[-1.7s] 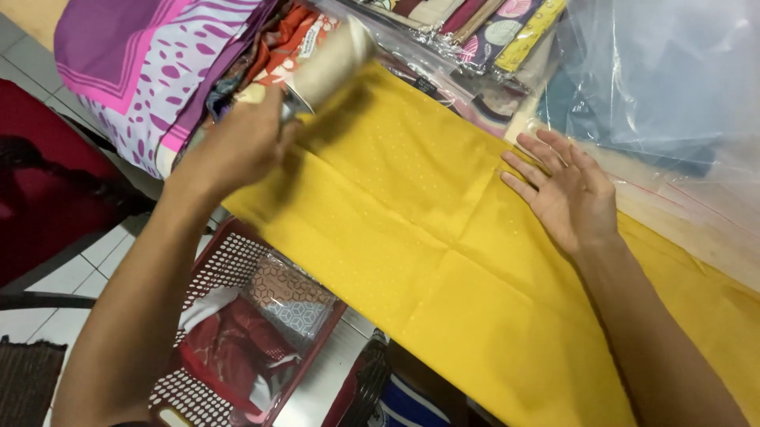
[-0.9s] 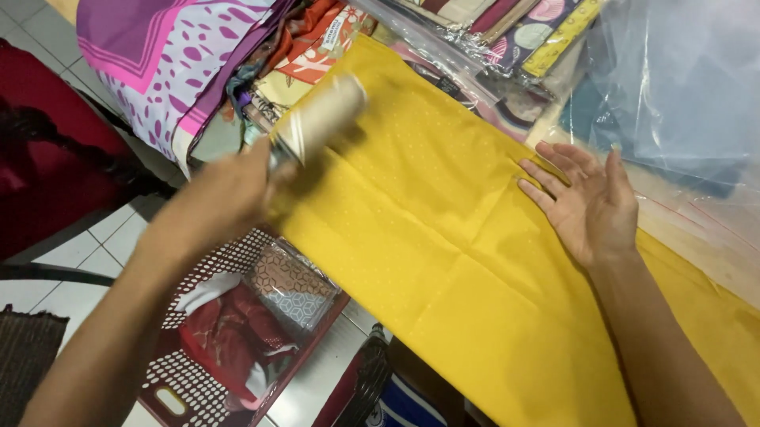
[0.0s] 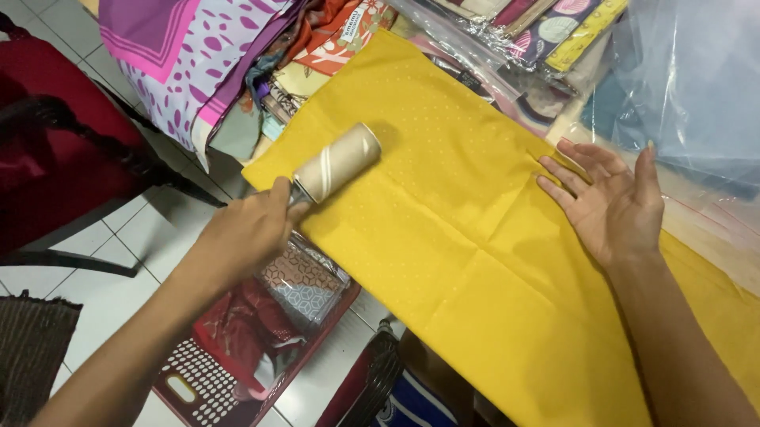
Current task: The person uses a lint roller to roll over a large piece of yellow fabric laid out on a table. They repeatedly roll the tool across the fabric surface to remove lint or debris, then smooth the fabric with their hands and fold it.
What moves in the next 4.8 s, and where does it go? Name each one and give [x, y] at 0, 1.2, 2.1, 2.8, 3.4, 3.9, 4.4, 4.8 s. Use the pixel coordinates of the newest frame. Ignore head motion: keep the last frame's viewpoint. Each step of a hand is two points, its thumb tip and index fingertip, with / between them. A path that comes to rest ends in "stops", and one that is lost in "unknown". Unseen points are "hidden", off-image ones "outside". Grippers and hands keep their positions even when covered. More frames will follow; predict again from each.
lint roller: [323, 172] [259, 132] [275, 175] [326, 230] [255, 151] [303, 207] [286, 190] [386, 258]
left hand: [301, 200]/[281, 205] [247, 170]/[231, 174] [260, 208]/[240, 212] [297, 265]/[287, 269] [244, 189]/[223, 198] [278, 246]/[274, 255] [273, 239]/[257, 242] [349, 288]/[341, 288]
right hand: [649, 144]/[580, 149] [603, 170]/[581, 150] [598, 174]/[581, 152] [599, 176]/[580, 150] [596, 183]/[579, 150] stops

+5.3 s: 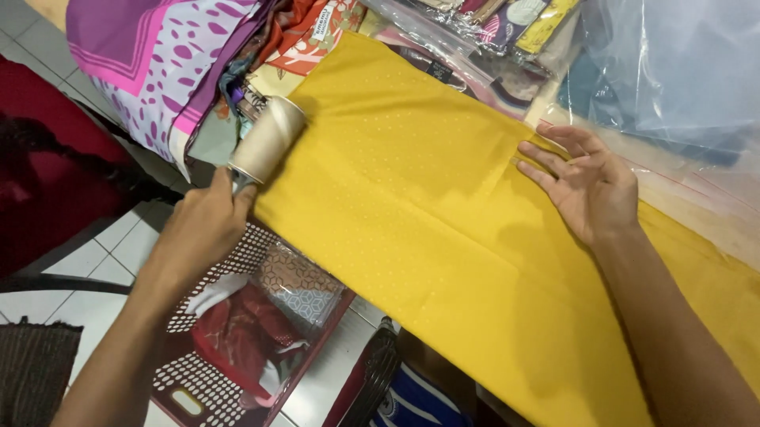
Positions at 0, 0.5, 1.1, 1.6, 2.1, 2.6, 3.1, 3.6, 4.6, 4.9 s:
lint roller: [259, 152] [402, 325] [279, 209] [356, 258] [220, 185] [260, 210] [285, 221] [256, 181] [623, 114] [630, 122]
left hand: [253, 188]/[236, 202] [372, 363]/[357, 349] [273, 254]/[262, 265] [332, 294]/[321, 292] [219, 222]/[216, 230] [250, 245]/[245, 243] [267, 258]/[259, 265] [259, 225]/[246, 226] [582, 201]/[572, 136] [459, 205]/[481, 155]
right hand: [573, 167]/[555, 133] [574, 166]/[555, 132] [573, 166]/[556, 135] [573, 167]/[556, 136] [574, 164]/[558, 138] [575, 166]/[558, 137] [575, 164]/[560, 136] [577, 158]/[556, 130] [574, 136]/[550, 123] [603, 134]/[580, 131]

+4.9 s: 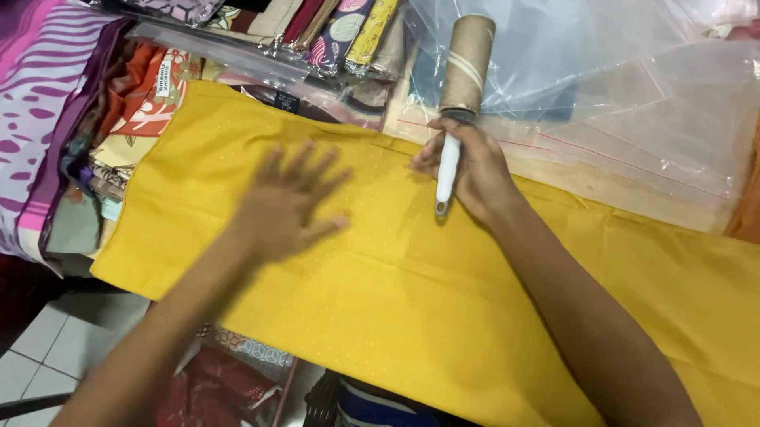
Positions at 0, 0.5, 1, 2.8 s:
lint roller: [460, 107] [599, 92] [596, 167] [601, 169]
large yellow fabric: [445, 279] [445, 279] [490, 299] [526, 306]
left hand: [347, 219]/[353, 166] [303, 167]/[277, 108] [411, 227]/[407, 166] [507, 245]/[522, 193]
right hand: [447, 122]/[430, 122] [600, 123]/[594, 129] [610, 191]/[611, 178] outside

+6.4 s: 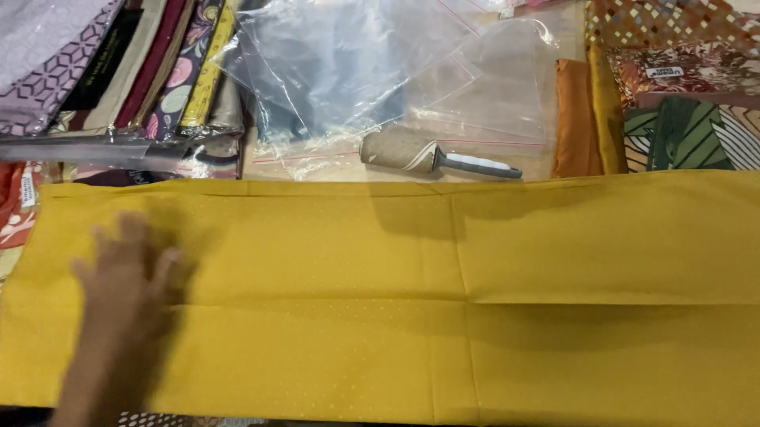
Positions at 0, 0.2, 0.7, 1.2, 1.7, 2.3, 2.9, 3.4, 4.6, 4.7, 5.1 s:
large yellow fabric: [416, 299] [419, 300] [420, 304] [416, 296] [462, 294] [506, 295] [511, 283] [517, 273] [548, 267] [548, 262] [558, 260]
left hand: [182, 257]/[164, 225] [236, 288]/[225, 240] [103, 246]/[85, 225] [466, 350]/[474, 285] [489, 353]/[501, 290] [617, 314]/[648, 279] [703, 280]/[715, 227] [749, 243]/[750, 202] [735, 237]/[752, 199] [737, 236]/[755, 200] outside

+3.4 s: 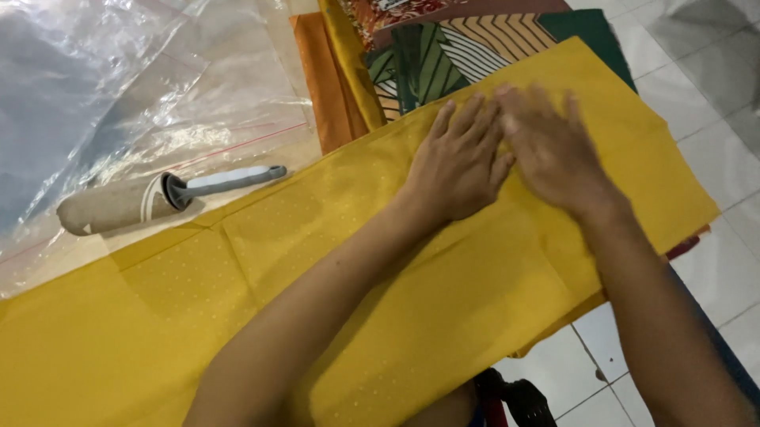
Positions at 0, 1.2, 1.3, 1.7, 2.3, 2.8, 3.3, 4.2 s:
large yellow fabric: [344, 273] [366, 255] [362, 252] [368, 246] [395, 244] [425, 238] [436, 232] [440, 232]
left hand: [513, 158]/[504, 115] [501, 156]/[503, 112] [501, 155]/[505, 113] [521, 163]/[525, 127] [515, 161]/[519, 120] [586, 102]/[580, 62] [578, 114]/[590, 74] [473, 160]/[498, 114]
right hand: [505, 127]/[498, 90] [571, 130]/[566, 98] [605, 114]/[610, 84] [616, 169]/[632, 132] [649, 183]/[664, 145] [588, 207]/[609, 162] [614, 201]/[648, 183] [617, 202]/[647, 186]

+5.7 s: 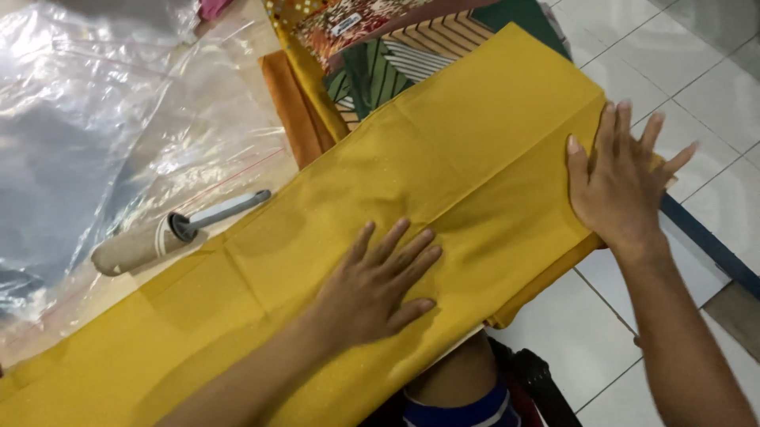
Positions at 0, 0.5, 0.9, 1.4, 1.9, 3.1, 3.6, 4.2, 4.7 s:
large yellow fabric: [344, 267] [322, 290] [306, 307] [283, 326] [256, 356] [173, 416] [174, 415] [172, 414] [166, 418]
left hand: [435, 307]/[443, 246] [378, 232]/[396, 195] [382, 230]/[397, 192] [283, 351]/[285, 297] [182, 386]/[179, 334] outside/[138, 385] outside/[140, 384] outside/[94, 388] outside
right hand: [568, 141]/[607, 104] [421, 372]/[390, 320] outside/[334, 423] [354, 389]/[312, 353] [359, 388]/[312, 354] outside outside outside outside

